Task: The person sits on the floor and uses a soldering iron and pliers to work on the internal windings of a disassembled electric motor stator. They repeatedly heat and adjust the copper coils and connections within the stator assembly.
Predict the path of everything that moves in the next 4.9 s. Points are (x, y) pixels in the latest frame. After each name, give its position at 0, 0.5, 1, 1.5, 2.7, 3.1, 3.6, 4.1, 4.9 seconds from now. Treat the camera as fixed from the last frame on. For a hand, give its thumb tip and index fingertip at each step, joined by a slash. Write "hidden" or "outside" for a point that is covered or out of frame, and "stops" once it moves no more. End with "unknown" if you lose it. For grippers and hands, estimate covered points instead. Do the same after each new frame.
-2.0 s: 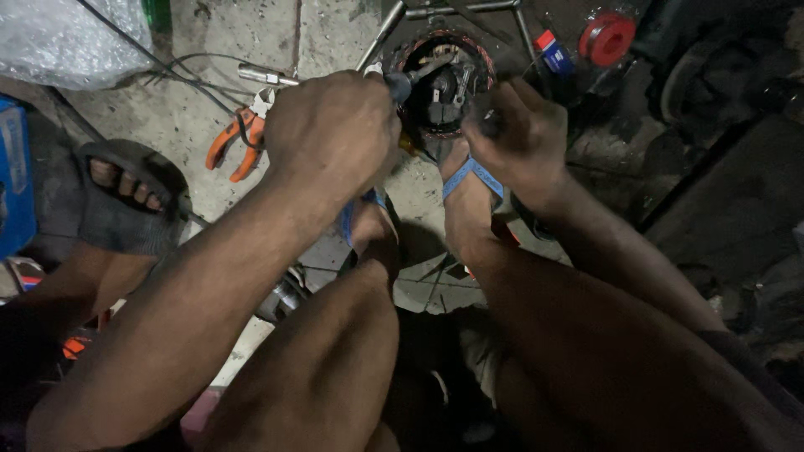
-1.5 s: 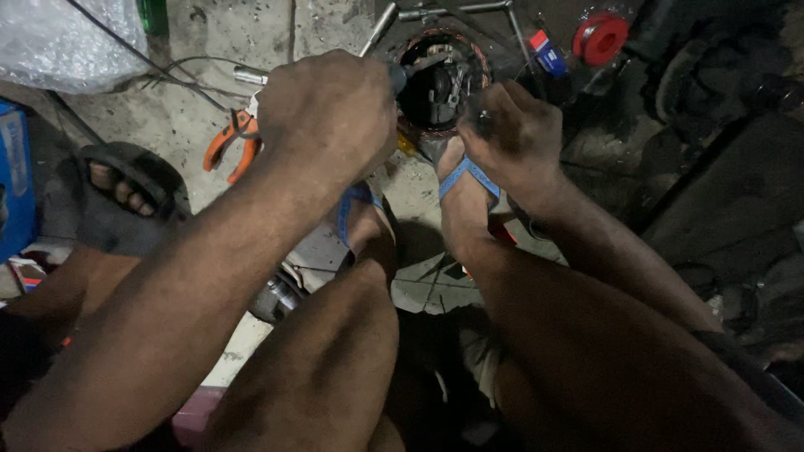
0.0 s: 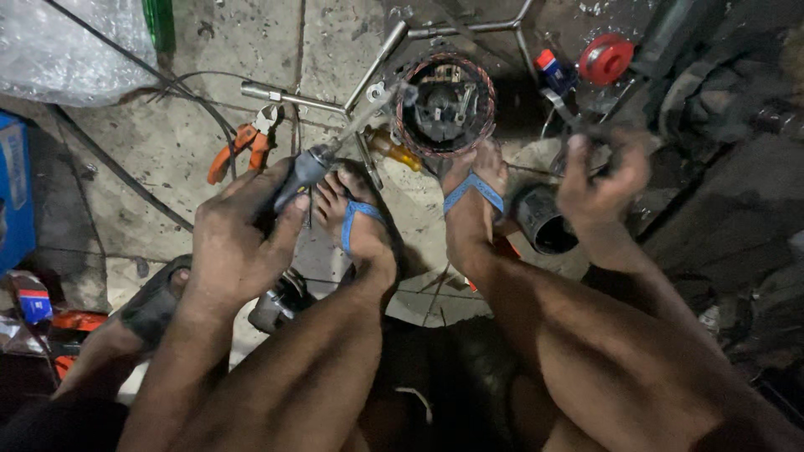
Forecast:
blue-gray soldering iron: (314, 163) (262, 146) (244, 143) (258, 149) (401, 107) (404, 101) (416, 85) (417, 78) (405, 91)
thin metal file: (572, 119) (603, 121) (603, 121) (598, 120) (509, 125) (493, 122) hidden hidden hidden
left hand: (300, 202)/(287, 164) (254, 183)/(234, 152) (226, 175)/(220, 149) (246, 178)/(235, 157) (405, 141)/(372, 139) (396, 129)/(372, 128) (383, 109)/(376, 93) (383, 88)/(376, 91) (363, 126)/(359, 126)
right hand: (578, 138)/(591, 132) (649, 83)/(660, 81) (681, 125)/(688, 124) (591, 99)/(619, 91) (505, 122)/(509, 102) (496, 121)/(501, 102) (499, 120)/(505, 102) (498, 118)/(504, 98) (497, 116)/(498, 100)

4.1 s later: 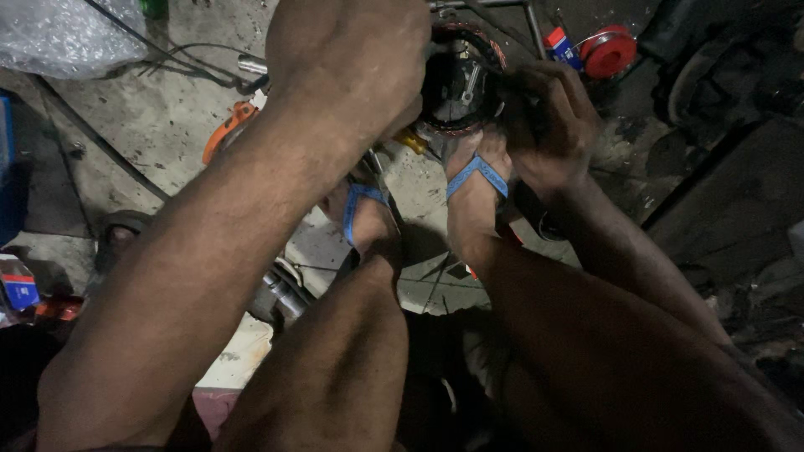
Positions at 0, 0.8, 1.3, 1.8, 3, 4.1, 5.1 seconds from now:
blue-gray soldering iron: (432, 50) (421, 62) (388, 84) (277, 83) (291, 43) (317, 41) (317, 41)
left hand: (394, 63)/(387, 66) (374, 101)/(369, 101) (375, 115)/(346, 97) (277, 109)/(248, 82) (308, 90)/(269, 40) (241, 154)/(214, 118) (235, 135)/(208, 103)
right hand: (511, 97)/(519, 75) (510, 94)/(512, 77) (507, 93)/(515, 74) (513, 89)/(514, 72) (600, 97)/(643, 70) (473, 77)/(455, 64) (478, 72)/(466, 52)

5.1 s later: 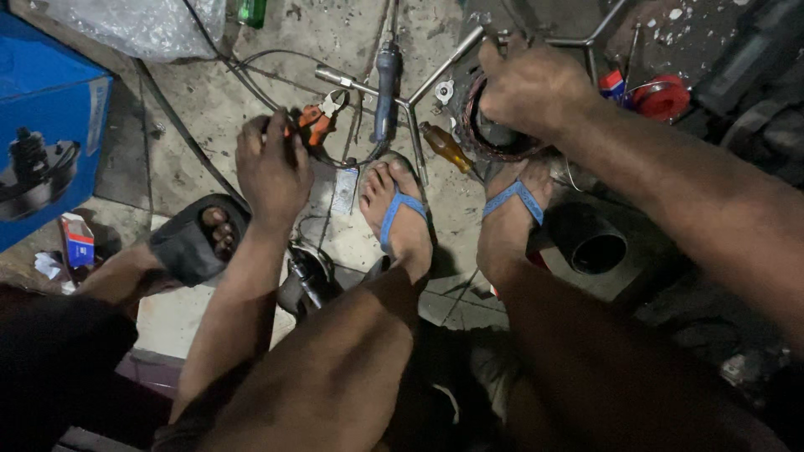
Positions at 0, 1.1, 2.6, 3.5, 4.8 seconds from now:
green-handled screwdriver: (253, 11) (288, 79) (449, 128) (454, 131) (458, 135)
left hand: (297, 135)/(280, 105) (283, 103)/(277, 84) (451, 157)/(431, 128) (461, 164)/(432, 137) (462, 177)/(434, 135)
right hand: (533, 106)/(523, 86) (505, 99)/(558, 37) (491, 92)/(528, 32) (496, 90)/(527, 47) (514, 84)/(542, 53)

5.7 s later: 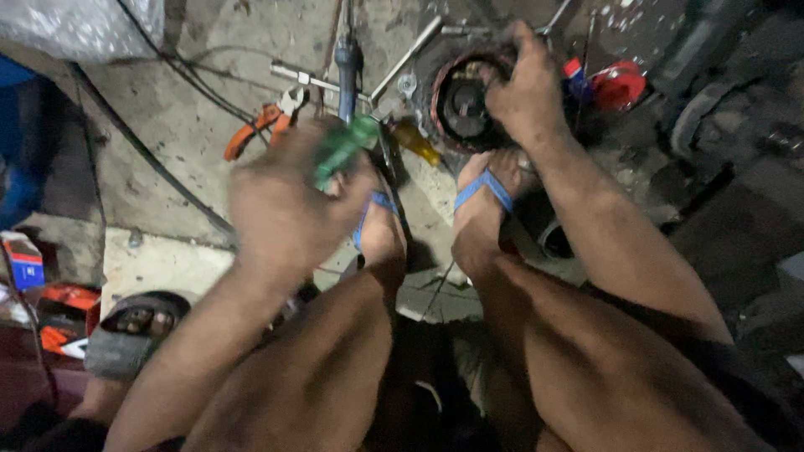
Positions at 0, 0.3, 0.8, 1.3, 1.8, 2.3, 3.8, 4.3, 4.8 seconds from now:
blue-gray soldering iron: (348, 58) (348, 58) (348, 58) (348, 58) (348, 58) (348, 58) (348, 58) (346, 52) (344, 105)
green-handled screwdriver: (361, 133) (219, 83) (227, 83) (212, 83) stops
motor stator with copper windings: (475, 102) (475, 102) (475, 102) (451, 110) (475, 96) (487, 92) (471, 102) stops
strand of solder wire: hidden hidden (533, 160) (528, 141) (524, 122) (519, 103) (527, 105) (507, 101) (497, 96)
left hand: (359, 160)/(338, 127) (218, 109)/(209, 95) (242, 117)/(209, 78) (411, 152)/(390, 101) (435, 133)/(414, 82) (447, 134)/(428, 56) (443, 167)/(431, 156) (372, 74)/(325, 58) (331, 137)/(314, 115)
right hand: (477, 68)/(499, 37) (476, 74)/(497, 36) (544, 40)/(549, 30) (508, 138)/(520, 133) (545, 142)/(544, 118) (517, 122)/(515, 112) (479, 175)/(478, 161) (534, 122)/(549, 114) (517, 124)/(527, 103)

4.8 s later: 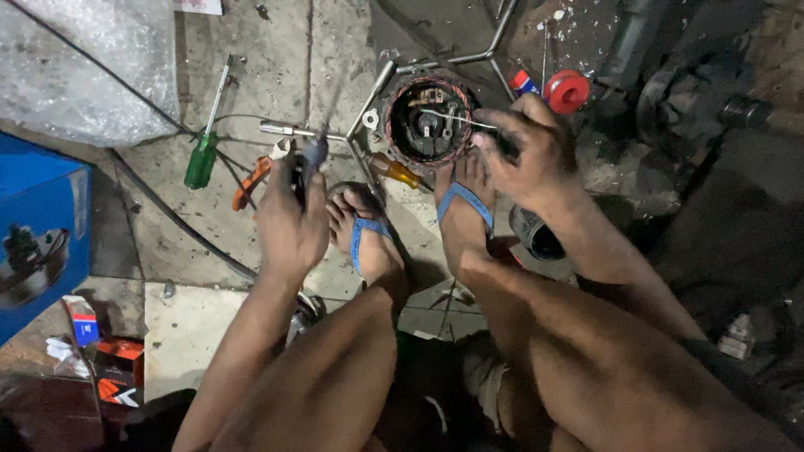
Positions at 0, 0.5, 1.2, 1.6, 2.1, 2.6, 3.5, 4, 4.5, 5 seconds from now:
blue-gray soldering iron: (315, 149) (371, 157) (371, 151) (367, 152) (370, 149) (372, 145) (373, 141) (375, 141) (375, 138) (387, 127)
strand of solder wire: (457, 119) (433, 126) (424, 118) (420, 123) (421, 116) (424, 112) (418, 117) (410, 120) (413, 120) (417, 120)
left hand: (316, 178)/(300, 163) (367, 182)/(351, 160) (372, 185)/(357, 153) (369, 180)/(356, 173) (377, 175)/(359, 168) (375, 177)/(358, 166) (369, 176)/(357, 161) (368, 178)/(361, 168) (371, 170)/(362, 170) (380, 150)/(375, 148)
right hand: (481, 141)/(485, 121) (452, 149)/(456, 136) (445, 142)/(454, 124) (448, 142)/(458, 129) (451, 132)/(460, 118) (458, 125)/(460, 118) (454, 123)/(460, 115) (454, 123)/(460, 115) (470, 106)/(461, 101) (459, 111)/(467, 89)

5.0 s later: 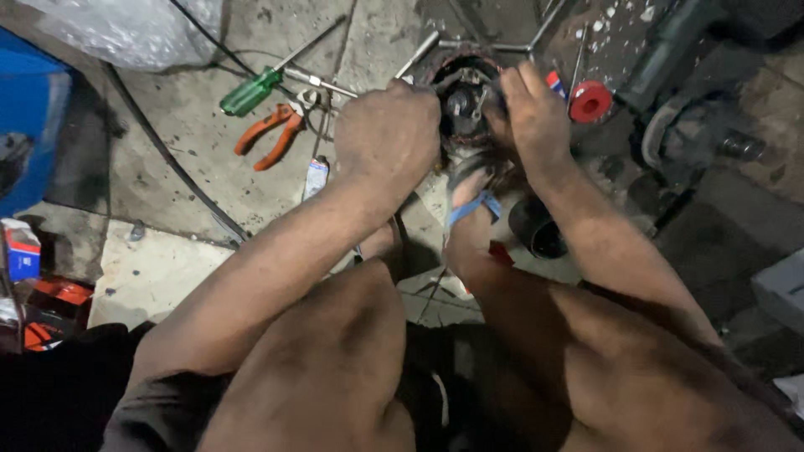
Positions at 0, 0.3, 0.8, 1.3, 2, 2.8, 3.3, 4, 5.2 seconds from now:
thin metal file: (577, 68) (577, 68) (577, 68) (577, 68) (585, 83) (594, 101) (497, 97) stops
strand of solder wire: (507, 73) (510, 75) (501, 63) (511, 59) (542, 84) (542, 84) hidden hidden hidden
left hand: (413, 118)/(406, 116) (417, 114)/(412, 115) (415, 115)/(413, 118) (407, 120)/(400, 127) (408, 123)/(403, 123) (408, 121)/(405, 124) (410, 123)/(402, 139) stops
right hand: (486, 101)/(501, 79) (485, 104)/(498, 76) (490, 107)/(491, 90) (504, 103)/(513, 97) (629, 54)/(646, 31) (599, 110)/(617, 99) (500, 105)/(504, 96) stops

